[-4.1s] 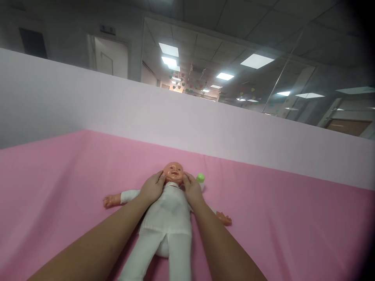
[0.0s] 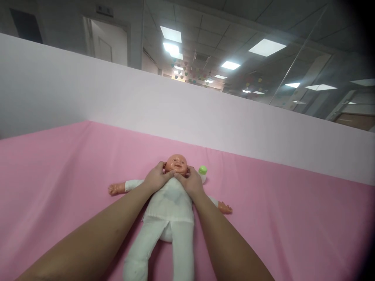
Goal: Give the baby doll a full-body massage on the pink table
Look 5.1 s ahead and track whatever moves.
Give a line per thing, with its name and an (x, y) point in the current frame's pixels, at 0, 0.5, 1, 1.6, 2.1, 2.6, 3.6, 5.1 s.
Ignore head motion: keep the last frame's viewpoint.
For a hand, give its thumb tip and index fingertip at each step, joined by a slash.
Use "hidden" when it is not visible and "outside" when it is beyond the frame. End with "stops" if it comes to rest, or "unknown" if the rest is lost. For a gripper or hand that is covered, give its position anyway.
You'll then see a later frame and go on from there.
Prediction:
baby doll in white outfit: (172, 201) (173, 200) (172, 201) (172, 197) (180, 195) stops
left hand: (175, 171)/(169, 165) (170, 165)/(169, 165) (175, 171)/(167, 165) (166, 162)/(164, 161) unknown
right hand: (176, 173)/(184, 167) (183, 169)/(183, 165) (176, 173)/(184, 168) (191, 168)/(187, 164) (198, 175)/(197, 162) (197, 173)/(197, 163) (144, 210)/(139, 185) (134, 223)/(139, 181)

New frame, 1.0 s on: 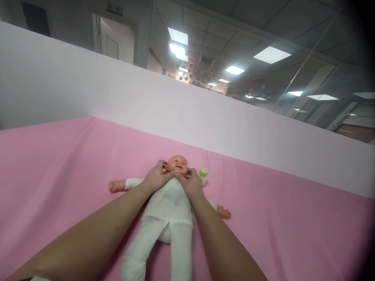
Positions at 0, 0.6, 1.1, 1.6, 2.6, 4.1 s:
baby doll in white outfit: (172, 201) (172, 198) (181, 196) stops
left hand: (176, 172)/(168, 165) (167, 162)/(165, 161) unknown
right hand: (177, 174)/(185, 169) (192, 170)/(188, 165) (198, 177)/(198, 164) (198, 175)/(198, 165) (144, 208)/(141, 183) (133, 221)/(141, 179)

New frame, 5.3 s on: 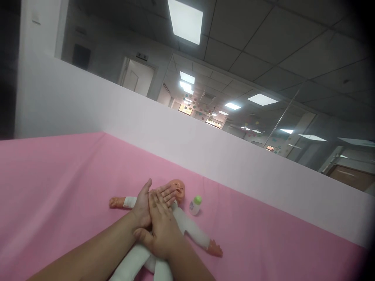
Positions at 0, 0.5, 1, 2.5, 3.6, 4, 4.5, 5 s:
baby doll in white outfit: (178, 219) (178, 219) (178, 219) (164, 221) (169, 215) (168, 224) (170, 221) (167, 224)
left hand: (156, 179)/(171, 184) (149, 176)/(162, 180) (158, 181)/(171, 185) (160, 209)/(163, 205) (173, 268)/(187, 246) (169, 213)/(173, 200) (164, 204)/(168, 203) (165, 204)/(169, 202)
right hand: (136, 234)/(151, 193) (137, 232)/(150, 195) (136, 232)/(153, 193) (155, 262)/(148, 238) (186, 222)/(180, 207) (185, 222)/(180, 206) outside/(143, 251) (182, 218)/(180, 204)

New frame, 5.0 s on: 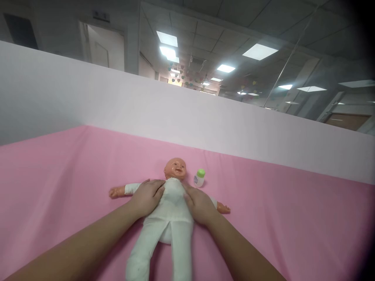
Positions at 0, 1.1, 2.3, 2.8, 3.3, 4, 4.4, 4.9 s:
baby doll in white outfit: (172, 203) (172, 203) (172, 202) (172, 195) (172, 201) (170, 201) (171, 195) (173, 200)
left hand: (165, 186)/(169, 183) (166, 188)/(168, 182) (165, 187)/(167, 185) (181, 235)/(192, 217) (168, 188)/(170, 180) (167, 188)/(170, 180) (175, 232)/(186, 216) (168, 195)/(171, 181)
right hand: (185, 195)/(181, 183) (192, 196)/(183, 184) (187, 193)/(182, 183) (188, 194)/(183, 187) (189, 194)/(182, 184) (178, 204)/(175, 187) (192, 194)/(183, 186) (190, 195)/(184, 189)

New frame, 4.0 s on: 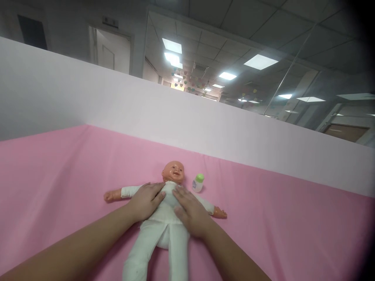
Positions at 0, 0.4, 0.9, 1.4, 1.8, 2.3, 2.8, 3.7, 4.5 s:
left hand: (166, 191)/(168, 184) (172, 238)/(184, 222) (166, 199)/(170, 184) (151, 188)/(145, 187) (125, 190)/(115, 189) (129, 177)/(127, 175) (128, 176)/(126, 174) unknown
right hand: (176, 209)/(174, 191) (190, 199)/(182, 190) (188, 199)/(182, 193) (190, 196)/(193, 198) (207, 206)/(212, 195) (219, 200)/(219, 190) (219, 198)/(218, 197) stops

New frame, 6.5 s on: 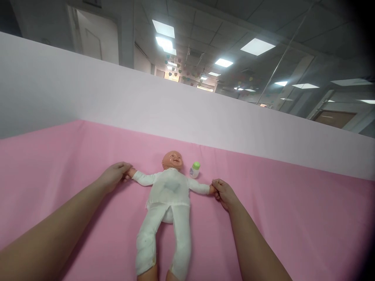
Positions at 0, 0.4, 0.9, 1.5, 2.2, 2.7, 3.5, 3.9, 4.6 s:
left hand: (134, 166)/(133, 168) (133, 169)/(133, 165) (133, 165)/(131, 169) (134, 169)/(133, 166) (132, 169)/(132, 165) (135, 169)/(133, 165) (151, 176)/(148, 163) (159, 190)/(163, 182) unknown
right hand: (212, 180)/(214, 186) (213, 181)/(213, 179) (212, 182)/(214, 185) (211, 186)/(212, 182) (214, 181)/(212, 180) (213, 182)/(213, 177) (198, 183)/(200, 175) (187, 195)/(181, 185) (202, 180)/(206, 174)

